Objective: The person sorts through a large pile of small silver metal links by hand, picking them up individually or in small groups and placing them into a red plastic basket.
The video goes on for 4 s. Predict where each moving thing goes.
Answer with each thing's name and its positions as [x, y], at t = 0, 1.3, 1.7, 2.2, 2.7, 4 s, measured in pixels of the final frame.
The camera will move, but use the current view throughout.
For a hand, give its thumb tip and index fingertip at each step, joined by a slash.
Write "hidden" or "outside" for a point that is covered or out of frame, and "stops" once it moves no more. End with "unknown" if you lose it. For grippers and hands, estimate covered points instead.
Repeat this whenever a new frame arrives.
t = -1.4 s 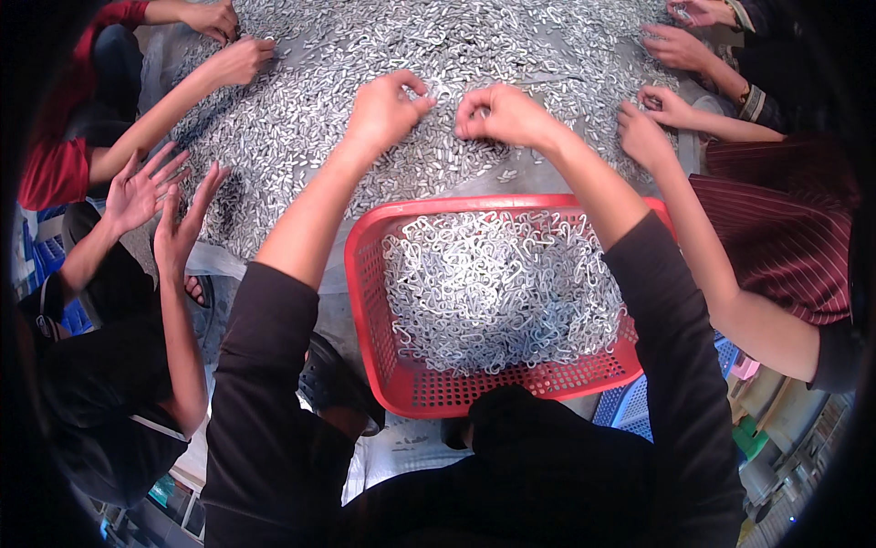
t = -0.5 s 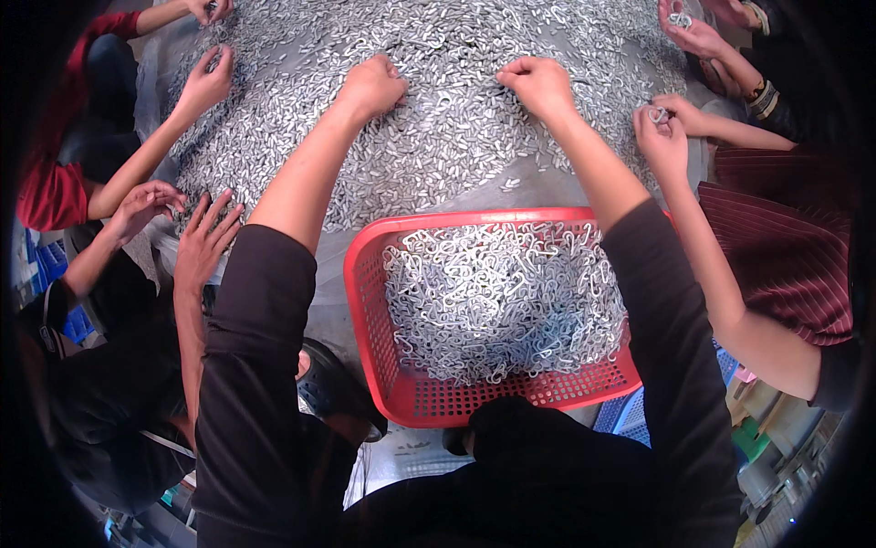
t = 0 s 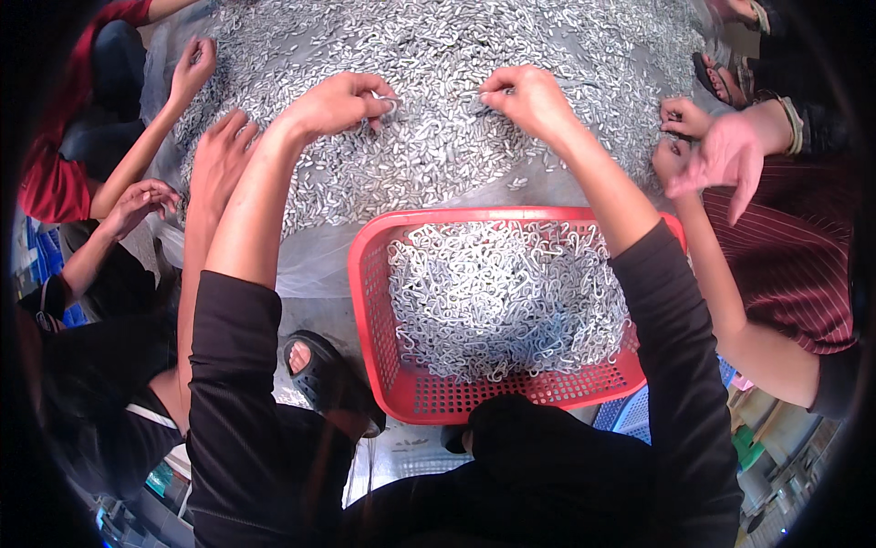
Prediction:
left hand: [390, 105]/[395, 104] [460, 190]/[469, 187] [429, 91]/[417, 66] [384, 129]/[419, 105] [406, 94]/[395, 90] [399, 106]/[414, 113]
right hand: [485, 97]/[487, 93] [534, 161]/[521, 145] [513, 97]/[510, 68] [467, 138]/[432, 119] [489, 80]/[489, 70] [494, 101]/[478, 93]

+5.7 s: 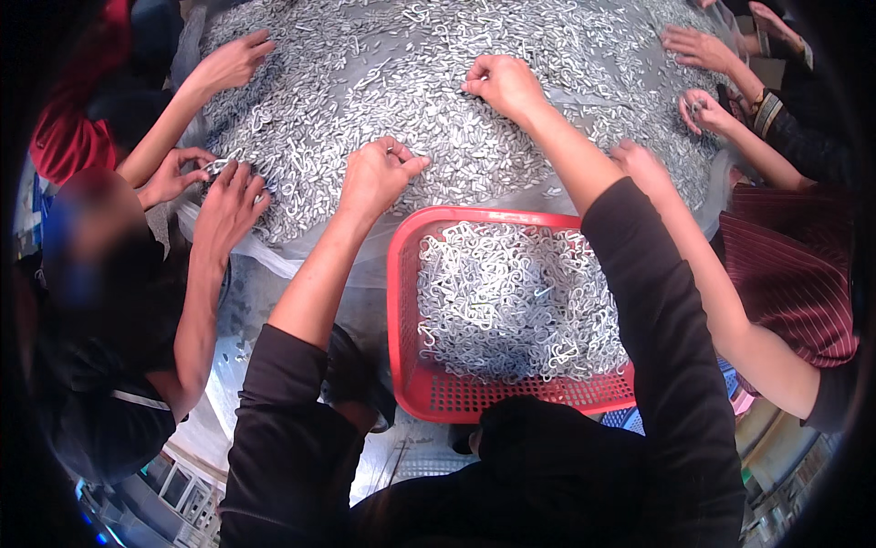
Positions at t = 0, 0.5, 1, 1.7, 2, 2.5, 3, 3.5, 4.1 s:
small bunch of silver metal links: [394, 153] [424, 160] hidden hidden hidden hidden hidden hidden hidden
small bunch of silver metal links: hidden [551, 111] [564, 153] hidden hidden hidden hidden hidden hidden
small bunch of silver metal links: hidden hidden hidden hidden hidden hidden [473, 140] [431, 94] hidden
left hand: [424, 163]/[403, 165] [436, 162]/[430, 162] [456, 293]/[478, 255] [464, 85]/[477, 43] [451, 109]/[464, 76] [417, 116]/[412, 108] [477, 138]/[475, 126] [429, 79]/[431, 83] [448, 91]/[436, 89]
right hand: [465, 87]/[472, 80] [530, 126]/[529, 119] [552, 185]/[534, 145] [513, 89]/[524, 48] [494, 120]/[477, 83] [532, 128]/[520, 117] [545, 124]/[535, 116] [524, 122]/[523, 117] [521, 109]/[531, 113]

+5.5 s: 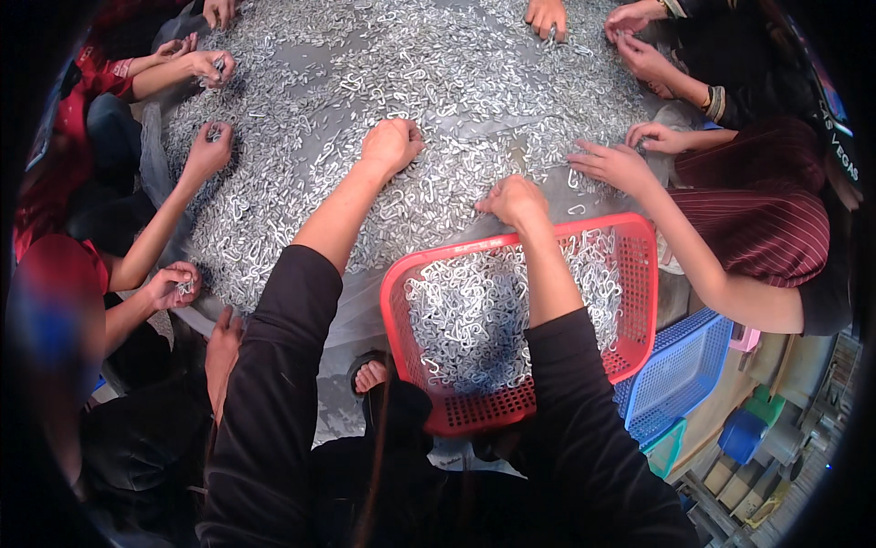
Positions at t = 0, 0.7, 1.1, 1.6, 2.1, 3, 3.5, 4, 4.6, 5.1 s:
small bunch of silver metal links: hidden [372, 183] [365, 170] [356, 154] [353, 179] [350, 222] [384, 216] [421, 211] hidden hidden
small bunch of silver metal links: hidden hidden [481, 157] [474, 149] [467, 142] [504, 195] hidden hidden hidden hidden
left hand: [421, 146]/[413, 141] [397, 189]/[389, 184] [403, 158]/[393, 153] [362, 129]/[368, 137] [378, 172]/[377, 174] [362, 196]/[370, 198] [425, 245]/[433, 233] [445, 224]/[441, 212] [405, 242]/[408, 234] [369, 208]/[365, 202]
right hand: [484, 207]/[494, 202] [435, 186]/[444, 176] [487, 145]/[481, 135] [422, 142]/[434, 136] [452, 127]/[451, 127] [490, 213]/[499, 208] [486, 206]/[497, 210] [491, 205]/[497, 195] [488, 270]/[479, 254] [422, 186]/[427, 178]

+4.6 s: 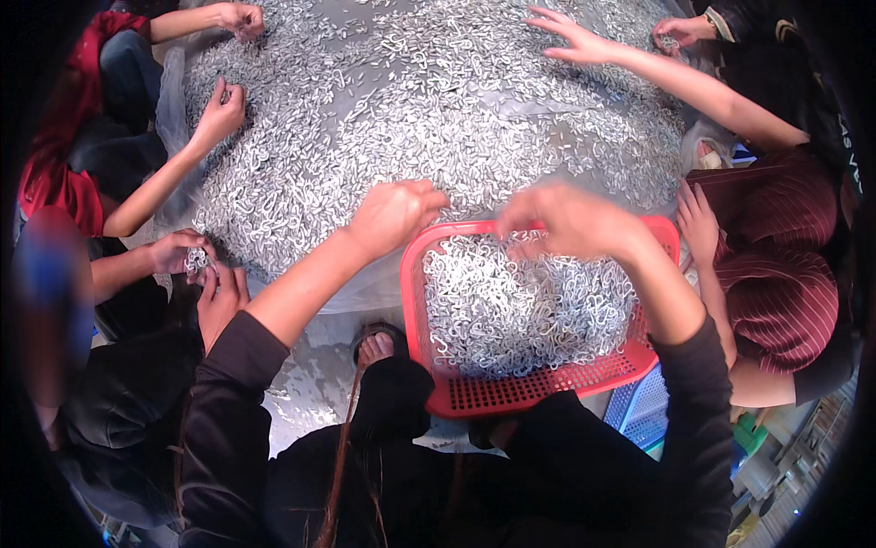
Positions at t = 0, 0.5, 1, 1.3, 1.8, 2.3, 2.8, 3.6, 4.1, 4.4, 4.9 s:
small bunch of silver metal links: hidden hidden hidden hidden hidden hidden [475, 116] [472, 162] hidden hidden hidden
left hand: [434, 211]/[438, 204] [400, 171]/[396, 165] [376, 140]/[369, 134] [364, 129]/[357, 129] [470, 268]/[473, 250] [373, 118]/[376, 95] [393, 141]/[399, 125] [381, 189]/[369, 179] [389, 182]/[384, 173] [482, 260]/[490, 244] [375, 172]/[364, 134]
right hand: [520, 253]/[512, 234] [459, 157]/[464, 149] [445, 179]/[447, 168] [432, 176]/[436, 169] [521, 256]/[510, 242] [473, 92]/[463, 78] [472, 119]/[480, 117] [471, 139]/[472, 156] [497, 299]/[502, 283] [538, 193]/[536, 182] [435, 126]/[457, 114]

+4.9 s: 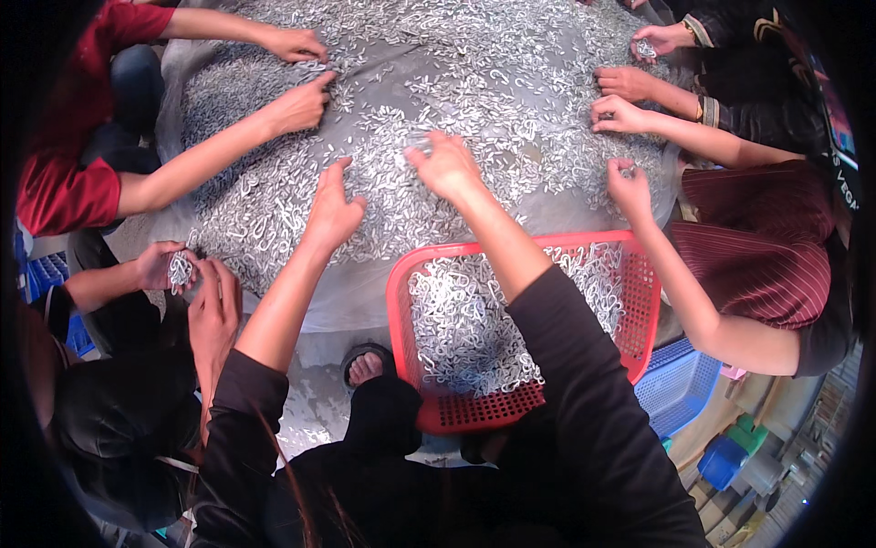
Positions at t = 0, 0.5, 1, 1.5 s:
left hand: [358, 197]/[346, 160] [355, 205]/[355, 173] [353, 202]/[359, 177] [362, 152]/[368, 137]
right hand: [414, 150]/[436, 137] [502, 120]/[502, 101] [435, 134]/[419, 123] [488, 140]/[481, 129]

